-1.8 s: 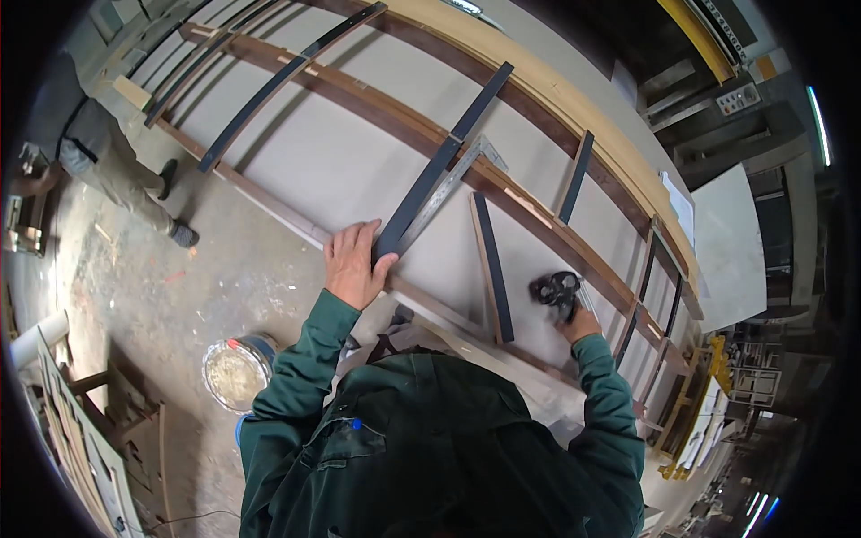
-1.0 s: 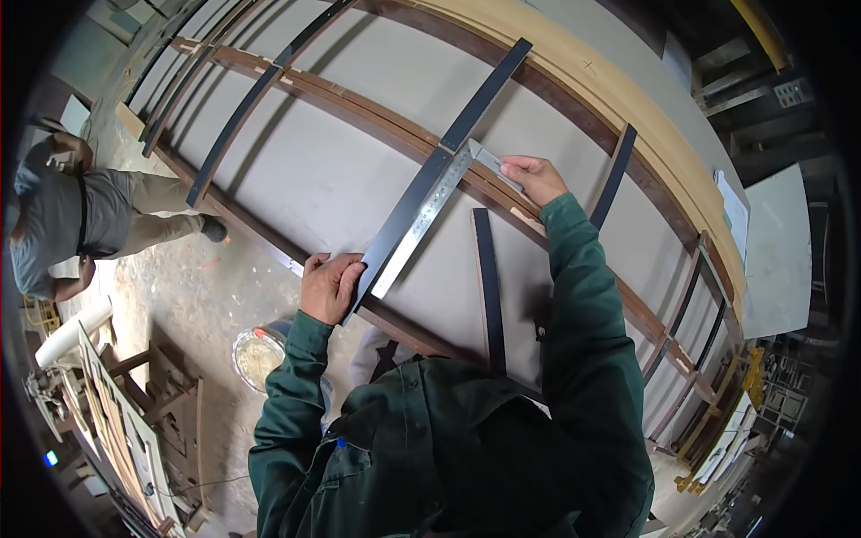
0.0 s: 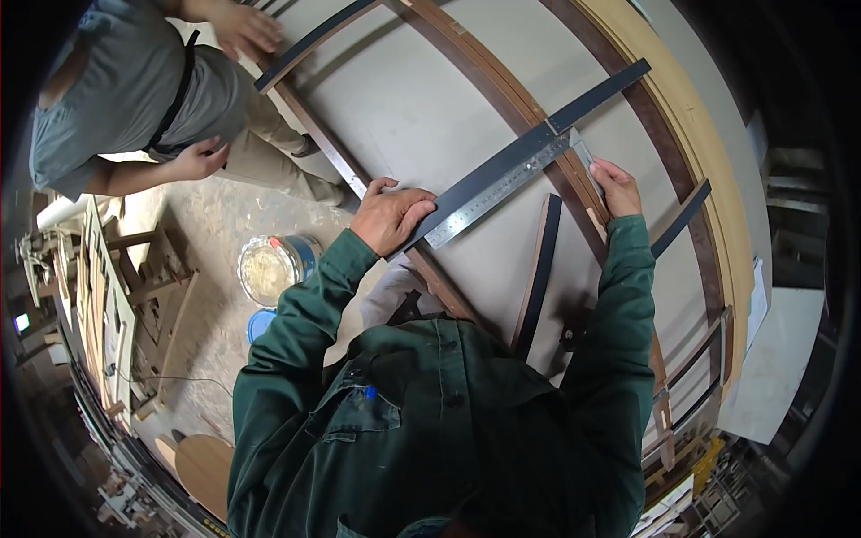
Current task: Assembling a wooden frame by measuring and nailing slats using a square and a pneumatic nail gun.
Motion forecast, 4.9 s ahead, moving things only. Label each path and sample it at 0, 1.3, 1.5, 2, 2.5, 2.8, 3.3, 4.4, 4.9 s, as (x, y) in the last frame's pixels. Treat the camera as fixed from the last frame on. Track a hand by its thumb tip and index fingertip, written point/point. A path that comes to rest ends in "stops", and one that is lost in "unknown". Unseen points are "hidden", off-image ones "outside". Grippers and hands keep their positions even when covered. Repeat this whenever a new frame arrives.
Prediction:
steel L-shaped square: (509, 183) (721, 391) (640, 196) (591, 127) (592, 231) (575, 267) (576, 285) stops
black-faced wooden slat: (540, 276) (540, 276) (535, 278) (525, 295) (537, 322) (535, 320) (540, 318) (546, 317) (554, 320)
left hand: (431, 206)/(431, 202) (608, 346)/(661, 306) (585, 253)/(601, 229) (502, 78)/(509, 72) (603, 136)/(608, 135) (615, 204)/(616, 208) (618, 225)/(614, 223) (614, 234)/(618, 226) (582, 244)/(624, 227)
right hand: (590, 166)/(588, 158) (668, 391)/(699, 394) (527, 316)/(574, 301) (543, 331)/(530, 322) (558, 346)/(552, 328) (553, 336)/(551, 321) (556, 332)/(551, 320) (551, 331)/(559, 327) (559, 311)/(595, 307)

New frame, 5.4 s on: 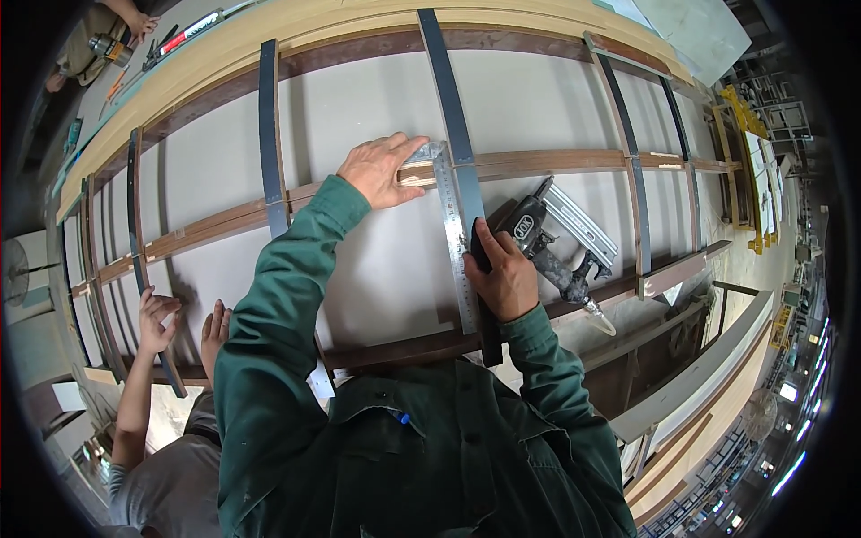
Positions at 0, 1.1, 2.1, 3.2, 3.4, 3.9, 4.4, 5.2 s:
black pneumatic nail gun: (545, 239) (545, 239) (542, 240) (542, 193) (541, 192) (542, 187) (541, 187) (529, 191)
right hand: (469, 258)/(482, 218) (469, 257)/(482, 220) (549, 280)/(555, 224) (543, 224)/(549, 232) (538, 225)/(548, 237) (537, 220)/(550, 233) (540, 217)/(552, 234) (525, 224)/(539, 233)

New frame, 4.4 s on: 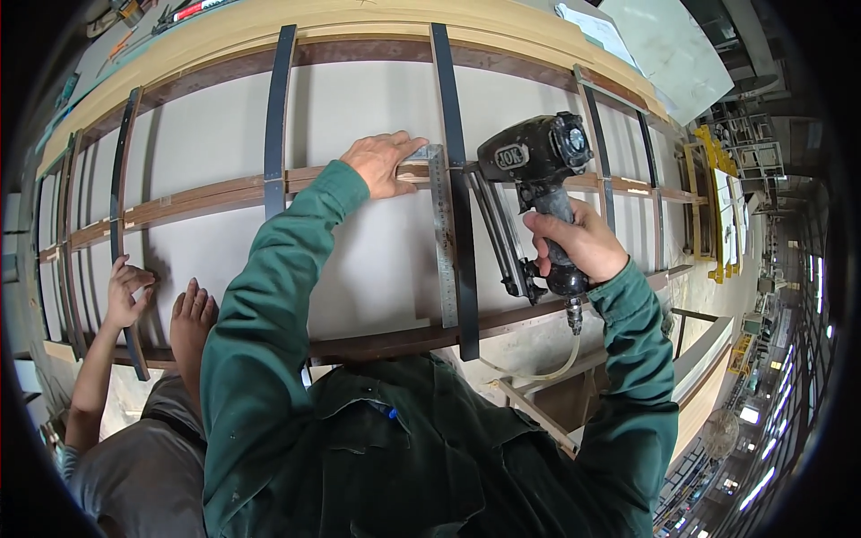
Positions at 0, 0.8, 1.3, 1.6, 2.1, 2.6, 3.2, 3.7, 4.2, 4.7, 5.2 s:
black pneumatic nail gun: (535, 188) (525, 191) (563, 247) (574, 273) (565, 373) (549, 385) (537, 389) (532, 392) (535, 398) (529, 400) (527, 400)
right hand: (529, 216)/(538, 233) (515, 222)/(526, 232) (549, 277)/(558, 267) (560, 306)/(570, 285) (550, 394)/(552, 393) (531, 407)/(531, 404) (521, 411)/(521, 405) (515, 415)/(517, 410) (519, 420)/(518, 424) (511, 425)/(515, 430) (507, 425)/(508, 427)

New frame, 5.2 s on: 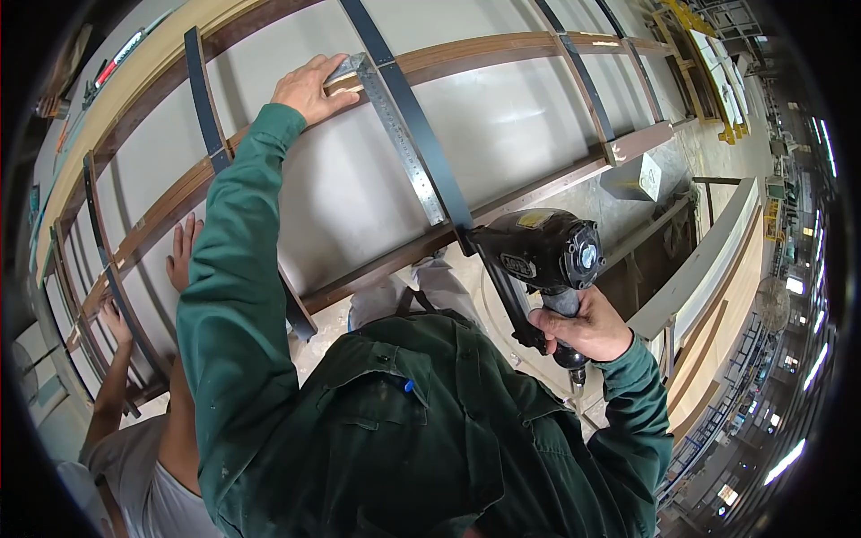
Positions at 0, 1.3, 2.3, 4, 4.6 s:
black pneumatic nail gun: (545, 278) (549, 274) (537, 281) (465, 51) (447, 46)
right hand: (535, 317)/(539, 321) (539, 315)/(538, 309) (523, 319)/(535, 328) (464, 81)/(487, 96) (452, 78)/(466, 84)

